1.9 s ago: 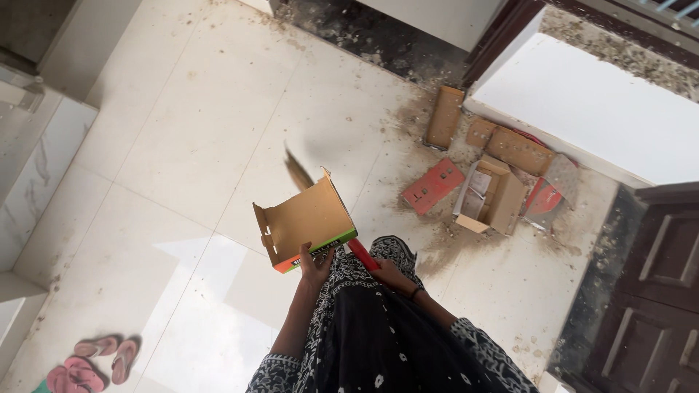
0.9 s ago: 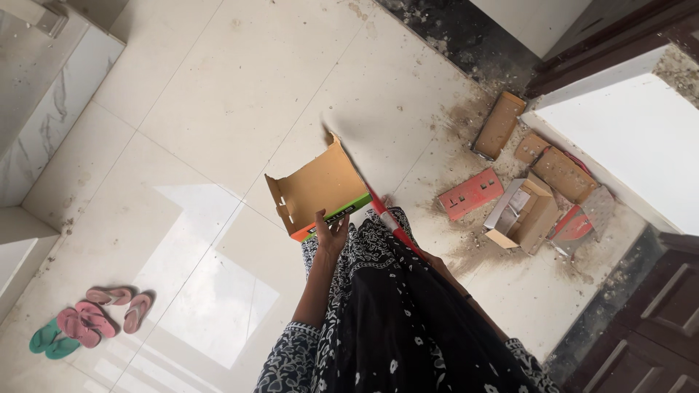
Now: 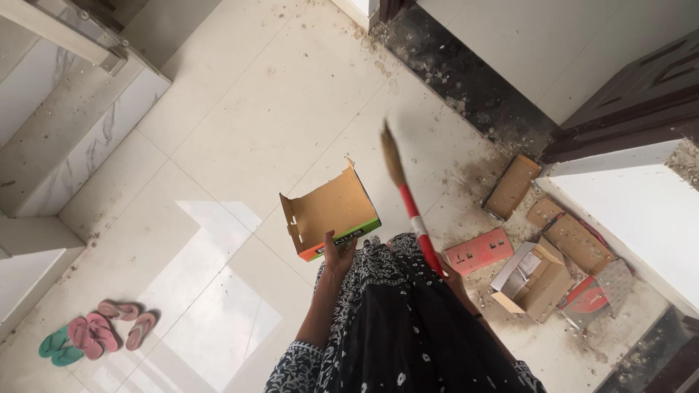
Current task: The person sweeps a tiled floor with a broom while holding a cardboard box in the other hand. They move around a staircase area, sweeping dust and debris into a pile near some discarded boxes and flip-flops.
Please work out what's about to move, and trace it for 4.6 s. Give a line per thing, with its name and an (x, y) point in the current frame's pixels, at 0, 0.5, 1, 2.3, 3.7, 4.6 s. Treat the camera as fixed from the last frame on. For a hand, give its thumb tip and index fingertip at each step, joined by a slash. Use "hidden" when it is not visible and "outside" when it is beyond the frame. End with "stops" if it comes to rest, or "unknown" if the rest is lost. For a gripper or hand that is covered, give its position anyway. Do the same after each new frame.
open cardboard box with green and orange edge: (330, 213) (277, 170) (263, 151) (231, 52) (123, 0) outside
grass broom with red handle: (410, 203) (343, 207) (395, 151) (360, 101) outside outside
left hand: (331, 229)/(340, 229) (274, 186)/(285, 189) (259, 163)/(270, 168) (224, 66)/(236, 74) (120, 8)/(136, 19) outside
right hand: (425, 268)/(432, 243) (345, 218)/(344, 201) (367, 179)/(388, 167) (330, 109)/(351, 112) outside outside

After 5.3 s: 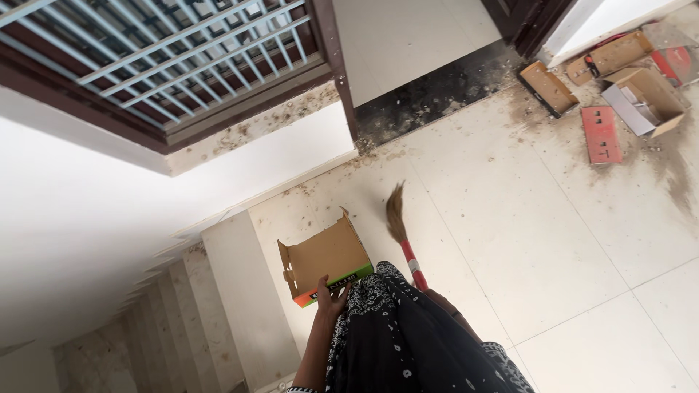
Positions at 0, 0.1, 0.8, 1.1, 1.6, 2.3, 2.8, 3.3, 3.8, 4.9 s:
open cardboard box with green and orange edge: (324, 260) (336, 254) (393, 208) (406, 183) (450, 156) (472, 160) (475, 131) (446, 126) (444, 110) (497, 95)
grass broom with red handle: (407, 250) (412, 243) (452, 227) (510, 192) (485, 195) (587, 101) (509, 170) (553, 98) (490, 108) (562, 86)
left hand: (325, 273)/(331, 273) (337, 267)/(344, 268) (408, 225)/(397, 219) (409, 193)/(409, 198) (474, 178)/(455, 164) (485, 170)/(473, 173) (492, 159)/(476, 141) (456, 136)/(445, 139) (445, 113)/(446, 124) (499, 99)/(501, 106)
right hand: (413, 301)/(412, 299) (422, 303)/(420, 299) (469, 260)/(466, 249) (499, 227)/(507, 216) (489, 203)/(481, 189) (567, 150)/(578, 131) (513, 175)/(507, 163) (530, 147)/(538, 129) (492, 138)/(490, 129) (553, 122)/(553, 114)

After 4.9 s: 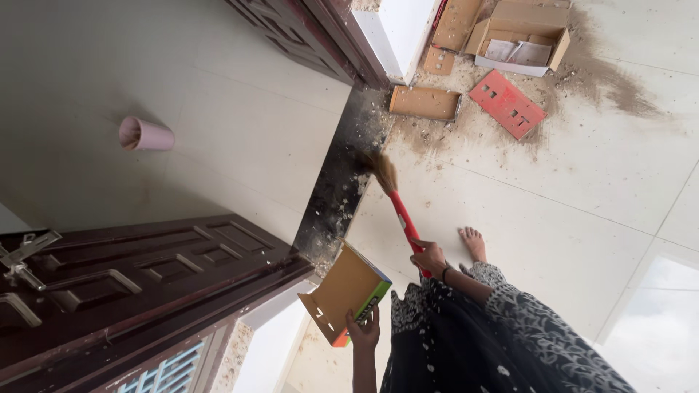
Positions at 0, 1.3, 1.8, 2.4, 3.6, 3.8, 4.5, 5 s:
open cardboard box with green and orange edge: (344, 295) (332, 274) (322, 285) (343, 263) (421, 308) (426, 298) (471, 224) (488, 156)
grass broom with red handle: (399, 207) (367, 253) (395, 159) (405, 212) (476, 198) (496, 255) (638, 227) outside
left hand: (347, 303)/(356, 296) (336, 286)/(349, 278) (322, 299)/(331, 292) (344, 276)/(352, 273) (426, 320)/(435, 314) (432, 308)/(436, 303) (471, 235)/(476, 234) (488, 164)/(494, 173)
right hand: (413, 259)/(411, 238) (385, 280)/(375, 267) (390, 200)/(391, 185) (419, 251)/(417, 234) (528, 286)/(512, 254) (569, 309)/(547, 284) (670, 329)/(686, 299) outside

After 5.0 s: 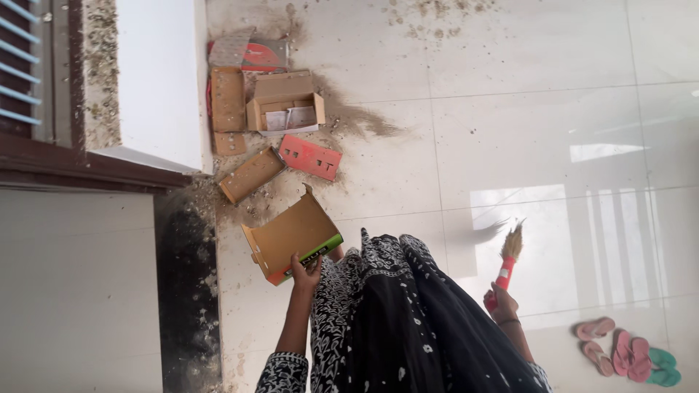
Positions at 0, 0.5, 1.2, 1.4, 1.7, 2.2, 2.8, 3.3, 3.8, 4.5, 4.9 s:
open cardboard box with green and orange edge: (292, 237) (310, 200) (372, 141) (370, 132) (362, 104) (414, 71) (459, 77) (516, 58) (584, 38) outside (674, 45)
grass broom with red handle: (507, 269) (412, 169) (524, 156) (489, 147) (420, 105) (589, 152) (551, 135) (562, 100) (665, 217) (635, 57) outside
left hand: (294, 246)/(305, 246) (314, 206)/(320, 211) (373, 150)/(373, 159) (370, 138)/(372, 148) (365, 107)/(367, 119) (414, 76)/(412, 89) (462, 84)/(458, 99) (519, 63)/(508, 78) (586, 37)/(570, 50) outside/(619, 11) (678, 45)/(654, 56)
right hand: (490, 279)/(492, 285) (410, 208)/(412, 205) (511, 216)/(526, 206) (476, 186)/(482, 184) (443, 149)/(447, 139) (554, 189)/(569, 194) (540, 168)/(541, 171) (573, 156)/(571, 153) (623, 193)/(624, 207) (620, 98)/(621, 103) (665, 179)/(663, 202)

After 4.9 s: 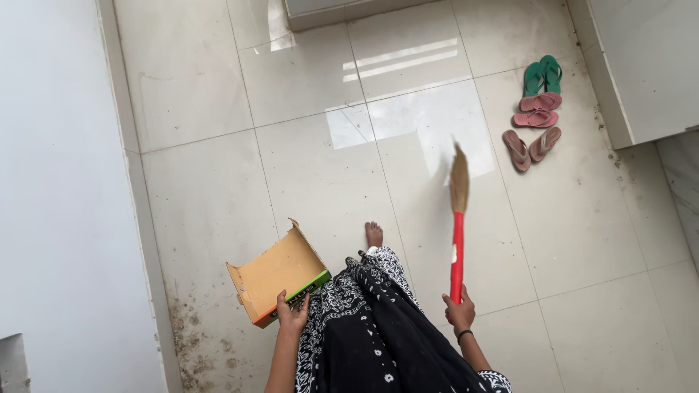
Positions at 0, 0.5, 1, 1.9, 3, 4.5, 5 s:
open cardboard box with green and orange edge: (277, 275) (288, 231) (262, 203) (272, 108) outside outside outside
grass broom with red handle: (459, 224) (470, 193) (361, 154) (448, 238) (471, 37) outside outside
left hand: (282, 284)/(290, 286) (295, 243)/(301, 247) (267, 208)/(276, 213) (270, 116)/(279, 128) outside outside outside
right hand: (441, 291)/(461, 277) (450, 215)/(458, 216) (384, 194)/(386, 185) (414, 239)/(418, 246) (445, 72)/(457, 77) outside outside

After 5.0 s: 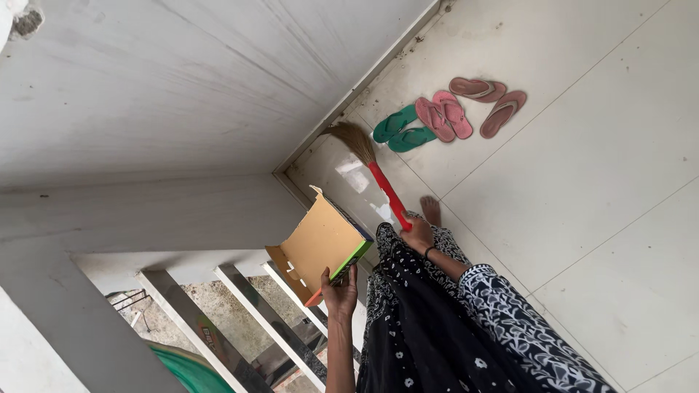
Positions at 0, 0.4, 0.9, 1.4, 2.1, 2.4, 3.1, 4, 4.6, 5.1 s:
open cardboard box with green and orange edge: (320, 248) (297, 202) (289, 164) (283, 152) (282, 138) (288, 136) (284, 141) (318, 145) (412, 206) (469, 200)
grass broom with red handle: (378, 175) (359, 208) (355, 192) (402, 104) (384, 112) (364, 143) (406, 95) (386, 149) (588, 244) (515, 295)
left hand: (327, 269)/(338, 262) (303, 223)/(316, 218) (291, 187)/(305, 184) (275, 173)/(287, 176) (271, 157)/(283, 163) (277, 156)/(288, 162) (275, 159)/(286, 165) (309, 160)/(320, 168) (393, 221)/(399, 228) (449, 214)/(450, 220)
right hand: (401, 232)/(402, 209) (377, 230)/(376, 210) (396, 235)/(393, 218) (384, 171)/(397, 152) (372, 164)/(391, 148) (354, 221)/(369, 200) (387, 165)/(406, 151) (372, 230)/(390, 211) (512, 289)/(533, 282) (496, 347)/(508, 334)

